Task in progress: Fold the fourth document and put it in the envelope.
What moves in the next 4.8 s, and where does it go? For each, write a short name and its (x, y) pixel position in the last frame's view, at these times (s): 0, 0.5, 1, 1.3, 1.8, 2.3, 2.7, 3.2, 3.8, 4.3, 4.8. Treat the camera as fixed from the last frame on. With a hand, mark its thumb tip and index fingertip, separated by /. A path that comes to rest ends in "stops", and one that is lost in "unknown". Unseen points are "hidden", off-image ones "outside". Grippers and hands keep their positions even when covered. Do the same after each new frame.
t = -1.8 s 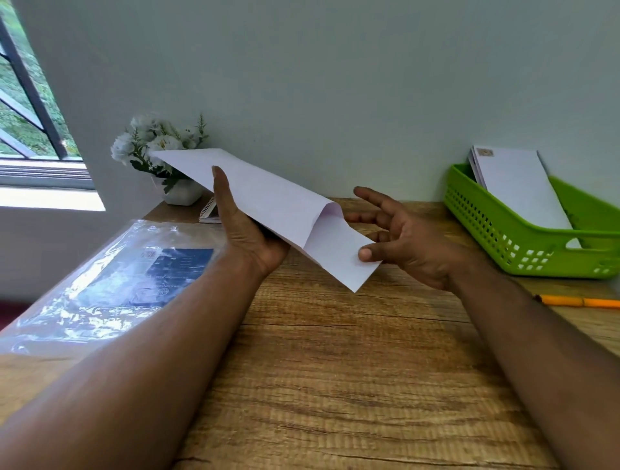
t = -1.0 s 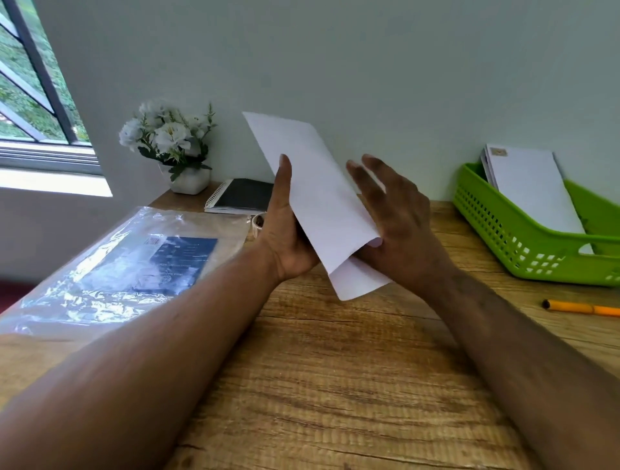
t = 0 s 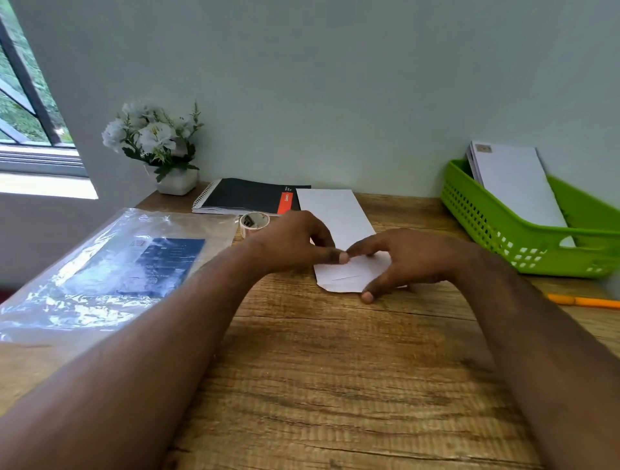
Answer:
white envelope: (340, 225) (341, 225) (341, 227) (343, 229) (343, 230) (346, 218) (348, 219) (351, 225) (356, 229) (356, 223) (377, 223)
left hand: (347, 256)/(336, 252) (339, 277)/(341, 262) (334, 279)/(338, 274) (335, 278)/(344, 271) (382, 284)/(383, 272) (385, 278)/(373, 254) (383, 280)/(381, 252) (373, 291)/(377, 258) (366, 286)/(327, 285) (366, 266)/(372, 263) (305, 188)/(297, 165)
right hand: (356, 295)/(341, 252) (342, 274)/(339, 241) (353, 279)/(347, 225) (384, 279)/(383, 222) (382, 277)/(389, 222) (383, 257)/(375, 222) (379, 270)/(371, 240) (383, 279)/(373, 254) (376, 281)/(371, 272) (367, 254)/(379, 264) (407, 214)/(422, 185)

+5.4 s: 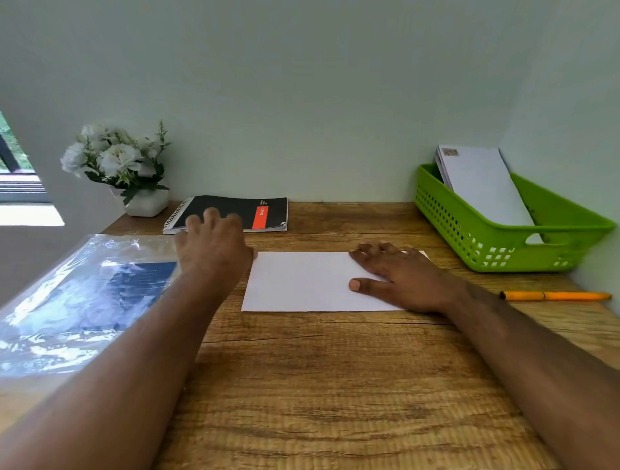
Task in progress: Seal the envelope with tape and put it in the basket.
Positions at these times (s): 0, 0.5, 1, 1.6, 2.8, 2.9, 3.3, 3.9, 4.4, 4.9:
white envelope: (337, 281) (294, 286) stops
roll of stamp tape: (271, 233) (318, 220) (342, 238) (340, 241) (333, 238) (332, 236) (316, 237) (252, 235) stops
small tan stamp: hidden hidden hidden hidden hidden hidden (343, 249) (355, 249) (395, 252) (387, 261)
left hand: (253, 253)/(235, 222) (321, 231)/(311, 225) (350, 260)/(353, 240) (348, 261)/(351, 247) (343, 253)/(344, 245) (343, 253)/(344, 241) (330, 248)/(326, 235) (250, 237)/(255, 219) (354, 286)/(345, 269) (387, 286)/(375, 267)
right hand: (354, 281)/(349, 249) (340, 246)/(338, 224) (349, 259)/(343, 220) (346, 251)/(345, 221) (351, 243)/(348, 238) (352, 241)/(348, 236) (350, 244)/(346, 233) (356, 244)/(350, 233) (396, 254)/(395, 238) (388, 262)/(381, 248)

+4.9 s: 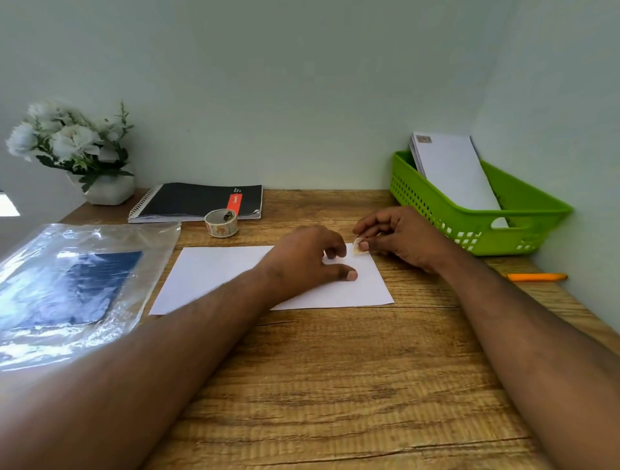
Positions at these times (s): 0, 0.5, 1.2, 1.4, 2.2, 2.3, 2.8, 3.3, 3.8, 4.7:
left hand: (358, 271)/(348, 253) (361, 270)/(362, 245) (361, 269)/(362, 243) (362, 270)/(363, 247) (360, 270)/(362, 249) (361, 271)/(362, 250) (360, 269)/(362, 250) (360, 270)/(356, 246) (362, 271)/(351, 244) (361, 271)/(344, 214)
right hand: (360, 248)/(353, 234) (363, 249)/(357, 235) (362, 249)/(355, 236) (361, 250)/(355, 236) (359, 247)/(358, 236) (359, 248)/(358, 234) (355, 246)/(356, 232) (348, 237)/(359, 221) (358, 252)/(359, 210) (348, 230)/(365, 203)

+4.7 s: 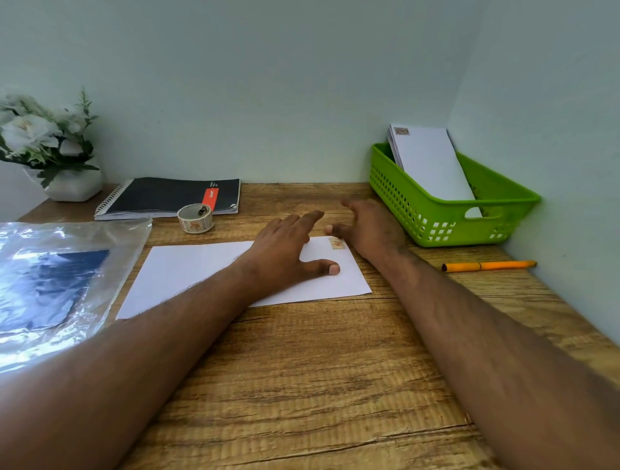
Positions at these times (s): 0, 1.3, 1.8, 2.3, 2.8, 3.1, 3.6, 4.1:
white envelope: (238, 269) (246, 277) (301, 111) (451, 70) (444, 159) (446, 166) (444, 172) (450, 165)
small tan stamp: (337, 243) (328, 239) outside outside (407, 120) (411, 127) (411, 129) (406, 132)
left hand: (339, 264)/(322, 208) (291, 257)/(266, 234) (272, 43)/(271, 63) (401, 71)/(425, 45) (447, 129)/(425, 139) (451, 151)/(454, 159) (470, 144)/(422, 157) (346, 189)/(320, 148)
right hand: (326, 224)/(343, 196) (341, 218)/(349, 210) (381, 152)/(386, 117) (498, 143)/(502, 126) (492, 175)/(484, 178) (493, 171)/(486, 185) (495, 168)/(489, 180) (409, 147)/(407, 155)

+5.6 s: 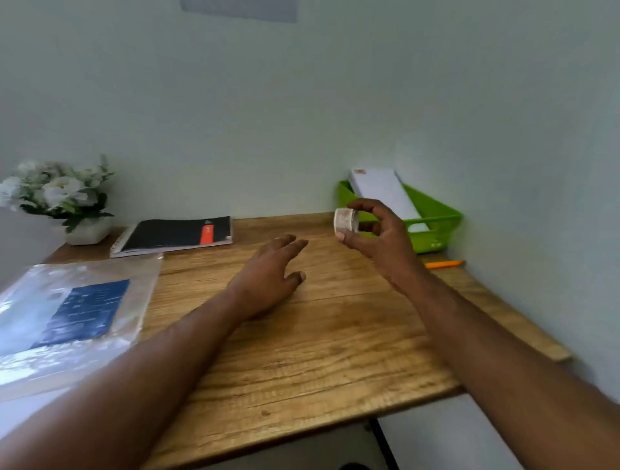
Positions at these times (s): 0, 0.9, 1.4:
roll of stamp tape: (346, 222) (461, 279) (458, 279)
left hand: (305, 272)/(308, 233) (420, 280)/(411, 250) (417, 278)/(408, 251)
right hand: (338, 235)/(348, 207) (450, 288)/(448, 249) (442, 289)/(449, 246)

